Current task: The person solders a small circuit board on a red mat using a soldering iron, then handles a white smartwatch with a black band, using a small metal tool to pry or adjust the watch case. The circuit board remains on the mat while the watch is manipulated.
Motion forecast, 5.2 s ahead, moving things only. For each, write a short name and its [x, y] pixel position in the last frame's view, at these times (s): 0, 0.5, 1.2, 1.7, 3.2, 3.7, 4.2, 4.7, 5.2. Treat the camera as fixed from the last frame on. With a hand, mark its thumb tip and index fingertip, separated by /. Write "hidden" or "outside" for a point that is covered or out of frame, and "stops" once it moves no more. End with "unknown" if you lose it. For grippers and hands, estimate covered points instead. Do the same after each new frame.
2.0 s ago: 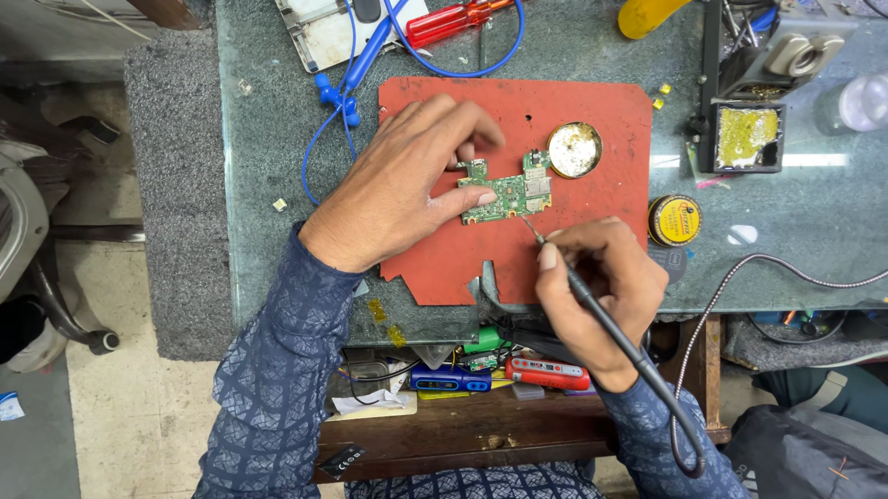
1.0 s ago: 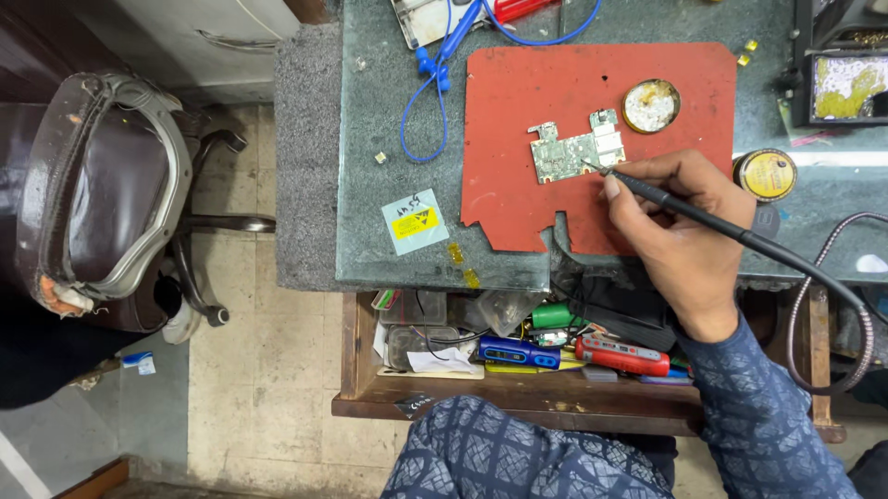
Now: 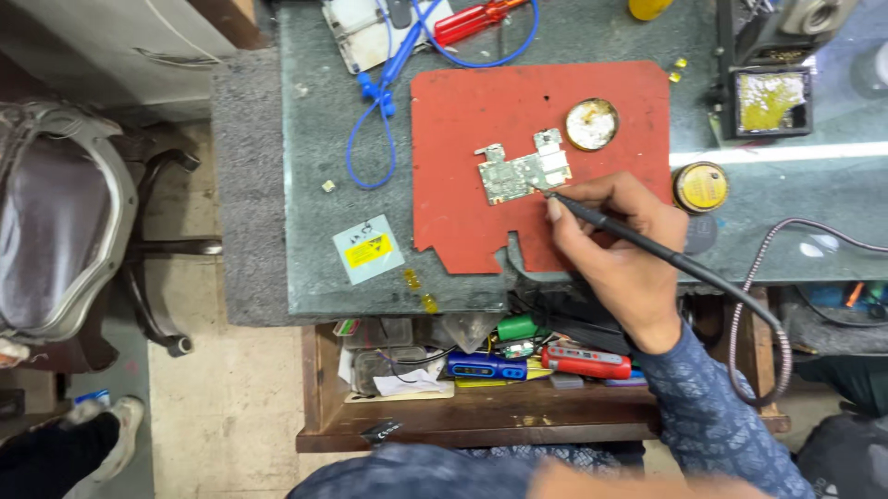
black soldering iron: [634, 238] [623, 235] [617, 247] [612, 251] stops

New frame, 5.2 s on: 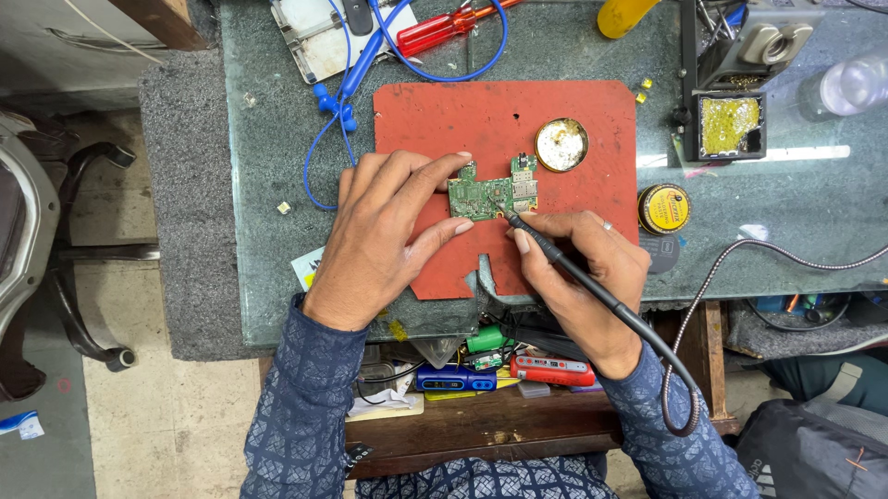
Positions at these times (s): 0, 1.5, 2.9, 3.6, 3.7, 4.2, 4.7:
left hand: [469, 235]/[464, 157] [469, 233]/[465, 156] [469, 233]/[465, 156] [475, 242]/[464, 170] stops
right hand: [522, 236]/[531, 221] [521, 232]/[531, 216] [522, 231]/[532, 216] [542, 226]/[545, 202] [537, 231]/[540, 209] [528, 239]/[535, 223] [527, 239]/[531, 223]

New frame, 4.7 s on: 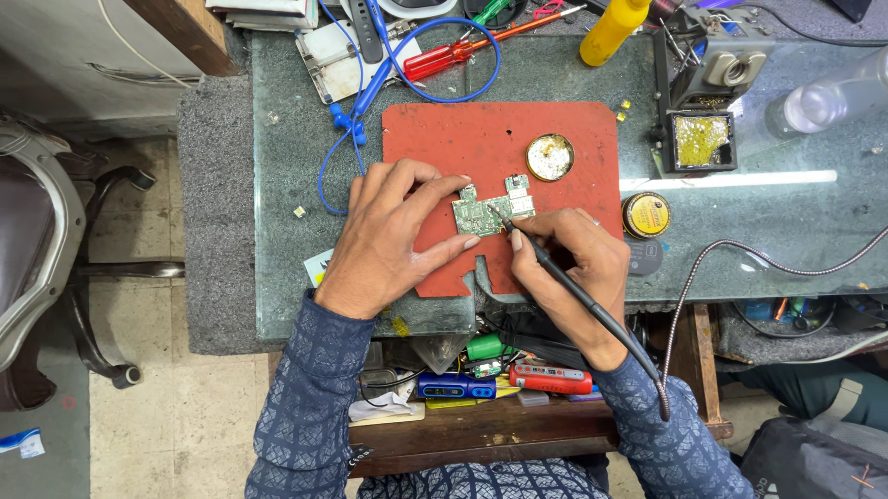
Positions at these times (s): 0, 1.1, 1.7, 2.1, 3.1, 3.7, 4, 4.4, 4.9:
black soldering iron: [568, 281] [568, 282] [580, 252] [575, 252] [576, 255] stops

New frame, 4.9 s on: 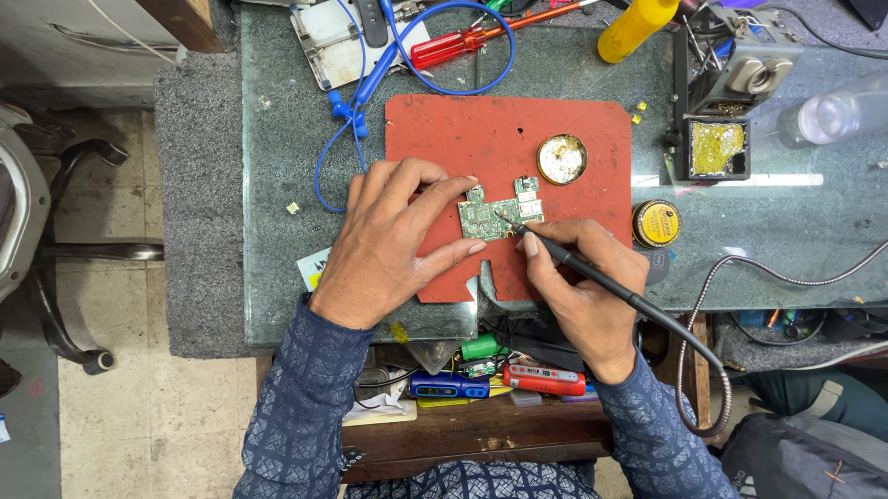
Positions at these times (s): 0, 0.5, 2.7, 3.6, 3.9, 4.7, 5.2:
right hand: [530, 240]/[537, 226] [529, 239]/[538, 227] [534, 233]/[539, 219] [535, 232]/[541, 219] [539, 229]/[546, 218] [544, 226]/[548, 220] [547, 227]/[550, 220]

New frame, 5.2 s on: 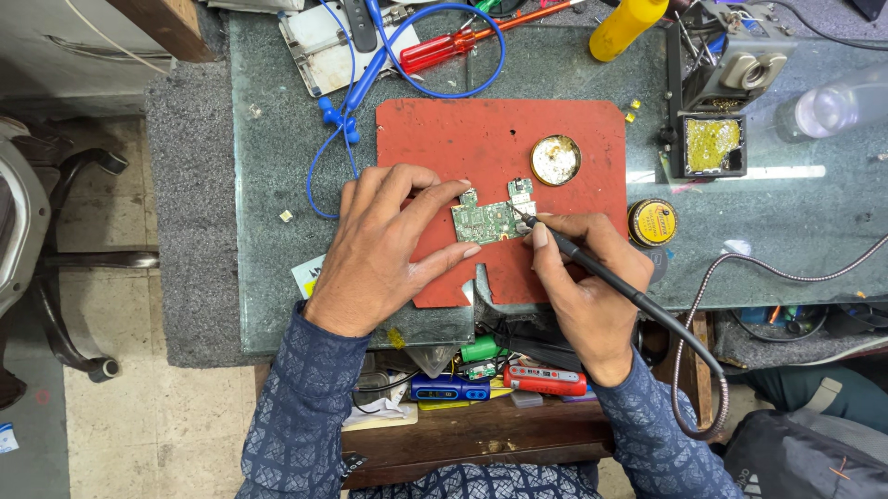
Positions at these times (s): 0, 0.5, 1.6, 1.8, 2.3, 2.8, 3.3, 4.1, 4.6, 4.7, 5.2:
left hand: [471, 258]/[462, 187] [471, 258]/[462, 187] [472, 257]/[462, 189] [472, 258]/[462, 188] [470, 257]/[462, 189] [472, 257]/[461, 189] [472, 257]/[464, 189] [473, 241]/[461, 174] [462, 228]/[455, 173] [463, 227]/[451, 175] [465, 252]/[456, 195]
right hand: [540, 232]/[544, 224] [541, 230]/[545, 225] [544, 232]/[548, 230] [548, 232]/[551, 232] [548, 235]/[551, 235] [548, 237]/[551, 235] [548, 238]/[554, 236] [531, 199]/[538, 202] unknown

